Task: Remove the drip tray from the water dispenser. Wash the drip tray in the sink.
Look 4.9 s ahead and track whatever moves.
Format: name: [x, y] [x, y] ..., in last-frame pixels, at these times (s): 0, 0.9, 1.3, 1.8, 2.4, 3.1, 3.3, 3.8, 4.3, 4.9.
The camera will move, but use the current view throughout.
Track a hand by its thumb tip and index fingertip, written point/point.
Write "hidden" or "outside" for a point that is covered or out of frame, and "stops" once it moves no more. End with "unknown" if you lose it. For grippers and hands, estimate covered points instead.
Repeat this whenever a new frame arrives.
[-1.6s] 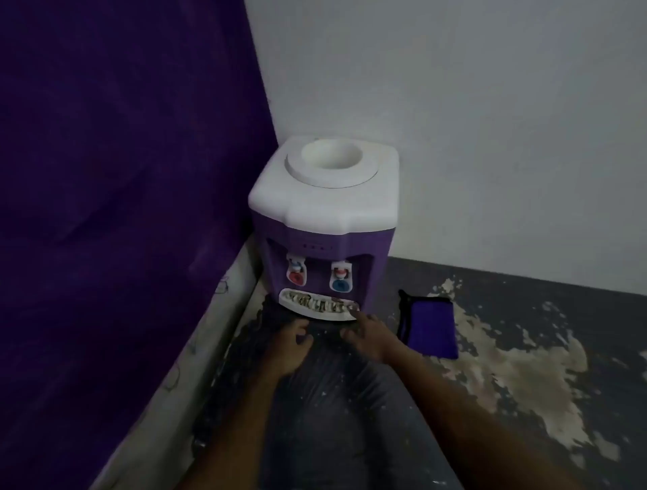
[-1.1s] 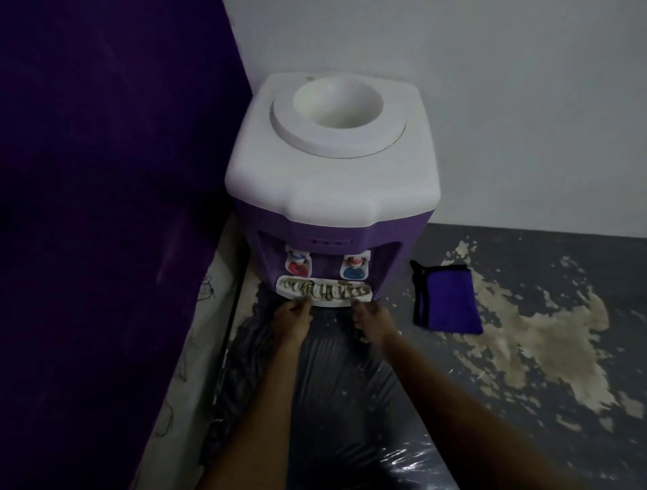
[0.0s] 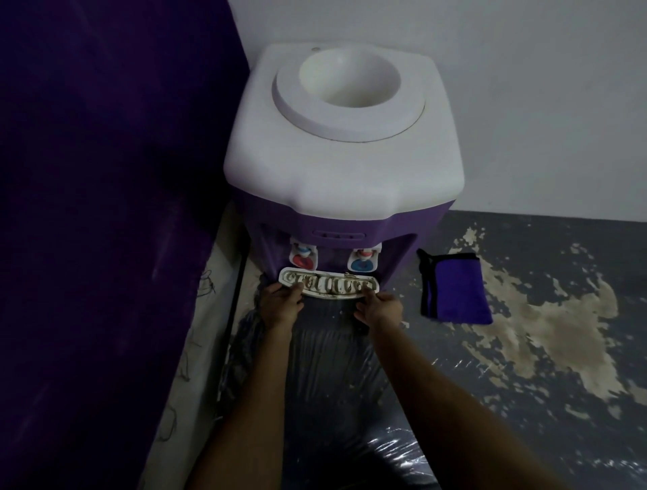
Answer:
white slotted drip tray: [329, 284] [321, 295] [290, 331] outside hidden hidden hidden hidden hidden hidden
left hand: [303, 285]/[294, 285] [288, 299]/[281, 297] [243, 356]/[232, 357] outside unknown
right hand: [365, 291]/[370, 296] [364, 287]/[367, 290] [338, 297]/[338, 301] [251, 466]/[249, 443] unknown

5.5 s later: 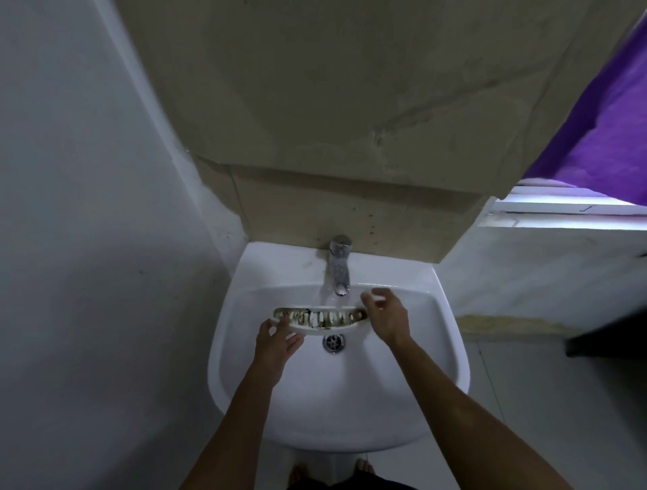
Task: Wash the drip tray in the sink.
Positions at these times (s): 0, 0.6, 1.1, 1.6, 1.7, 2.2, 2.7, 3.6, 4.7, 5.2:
white slotted drip tray: [320, 319] [307, 314] [311, 314] [318, 318] [316, 318] [318, 314] [320, 307] [319, 308] [303, 307] [311, 313]
left hand: [289, 319]/[284, 318] [275, 313]/[267, 312] [279, 316]/[275, 315] [288, 322]/[284, 322] [286, 321]/[283, 321] [288, 317]/[284, 317] [330, 313]/[309, 314] [325, 309]/[300, 314] [310, 310]/[287, 314] [317, 317]/[292, 319]
right hand: [364, 292]/[371, 293] [349, 308]/[346, 308] [352, 306]/[349, 305] [352, 304]/[351, 303] [351, 307]/[349, 303] [343, 303]/[347, 301] [343, 304]/[347, 303] [360, 303]/[345, 297] [354, 305]/[349, 302] [355, 310]/[354, 316]

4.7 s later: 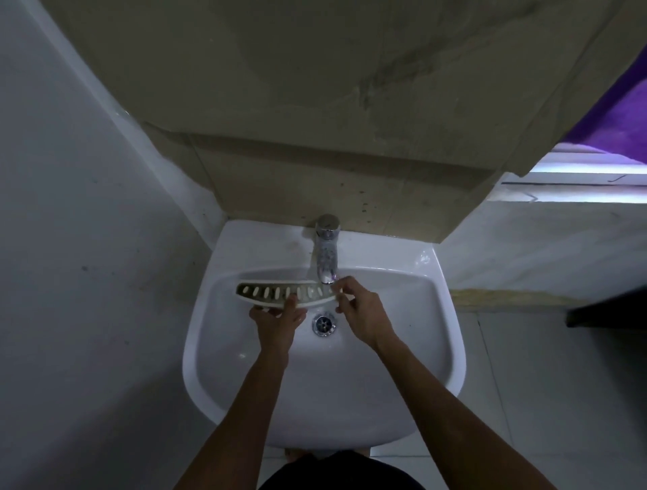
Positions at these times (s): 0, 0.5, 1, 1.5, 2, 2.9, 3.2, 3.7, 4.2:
white slotted drip tray: [287, 294] [296, 300] [294, 292] [305, 294] [310, 293] [322, 292] stops
left hand: [295, 297]/[270, 299] [302, 304]/[277, 304] [300, 295]/[281, 297] [311, 296]/[294, 295] [323, 295]/[313, 295] [327, 294]/[325, 297] [331, 287]/[322, 281] [316, 298]/[320, 297] [322, 288]/[323, 294]
right hand: [342, 293]/[337, 288] [343, 297]/[342, 303] [336, 304]/[339, 297] [343, 289]/[344, 281] [340, 292]/[337, 281] [330, 293]/[342, 286] [337, 280]/[345, 280] [328, 294]/[345, 288] [335, 292]/[350, 287]

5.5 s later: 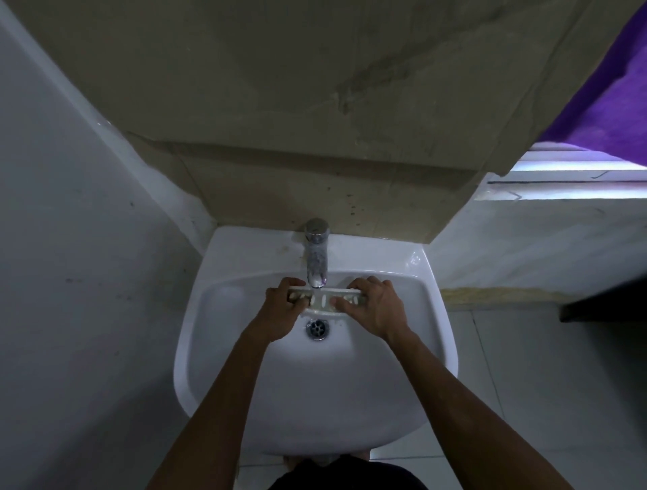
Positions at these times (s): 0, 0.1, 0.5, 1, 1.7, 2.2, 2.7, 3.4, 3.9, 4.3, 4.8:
white slotted drip tray: [326, 301] [326, 300] [325, 301] [327, 301] [336, 312] [331, 315] [329, 312] [337, 321] [335, 322] [344, 329] [337, 343]
left hand: [302, 298]/[300, 286] [305, 296]/[301, 289] [308, 300]/[298, 287] [309, 291]/[302, 291] [322, 299]/[319, 284] [311, 289]/[309, 278] [314, 293]/[307, 291] [315, 302]/[315, 298] [314, 314]/[311, 303] [310, 288]/[318, 292] [311, 295]/[321, 295]
right hand: [335, 300]/[350, 293] [334, 298]/[350, 292] [332, 299]/[351, 293] [334, 298]/[351, 296] [325, 299]/[338, 308] [335, 301]/[332, 305] [332, 300]/[332, 306] [343, 311]/[344, 318] [336, 309]/[338, 314] [330, 301]/[334, 308] [327, 295]/[326, 312]

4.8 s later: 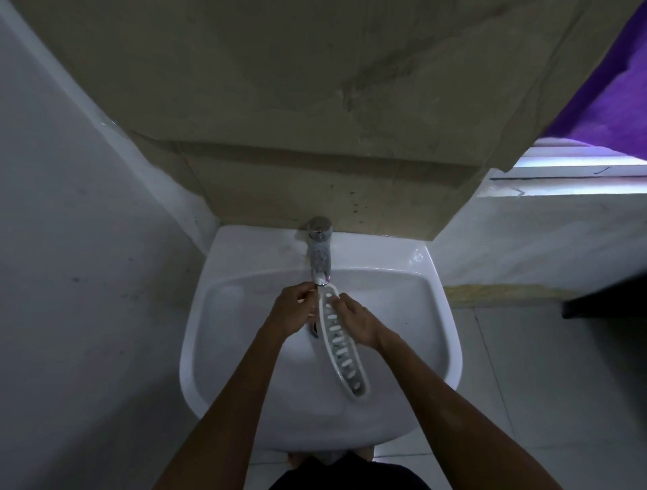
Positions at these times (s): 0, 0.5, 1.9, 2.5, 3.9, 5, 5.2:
white slotted drip tray: [341, 339] [323, 331] [324, 309] [324, 307] [362, 293] [328, 302] [324, 305]
left hand: [315, 292]/[325, 292] [314, 298]/[315, 287] [312, 310]/[315, 310] [324, 298]/[317, 302] [309, 313]/[313, 309] [297, 302]/[299, 324] [291, 309]/[296, 323]
right hand: [330, 293]/[329, 309] [326, 284]/[325, 292] [329, 302]/[344, 294] [326, 305]/[338, 283] [389, 280]/[403, 278] [308, 305]/[357, 274] [323, 288]/[359, 272]

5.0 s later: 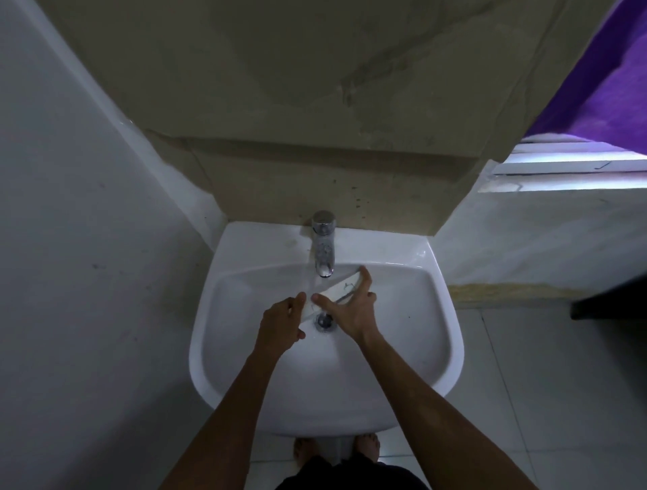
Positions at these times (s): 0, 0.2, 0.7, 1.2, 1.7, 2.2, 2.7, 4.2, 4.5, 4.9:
white slotted drip tray: [332, 294] [327, 297] [316, 331] [310, 332] [325, 317] [323, 313] [316, 299] [297, 297] stops
left hand: [302, 294]/[303, 315] [296, 301]/[301, 315] [314, 303]/[332, 331] [316, 300]/[322, 316] [323, 312]/[324, 304] [329, 325]/[337, 308] [314, 290]/[317, 296] [260, 293]/[260, 290] [264, 300]/[255, 293] [260, 301]/[254, 293]
right hand: [312, 297]/[360, 268] [327, 281]/[362, 265] [334, 270]/[335, 272] [328, 277]/[322, 279] [337, 280]/[331, 284] [328, 305]/[326, 302] [326, 312]/[330, 295] [340, 306]/[334, 293] [349, 297]/[344, 286] [348, 298]/[339, 288]

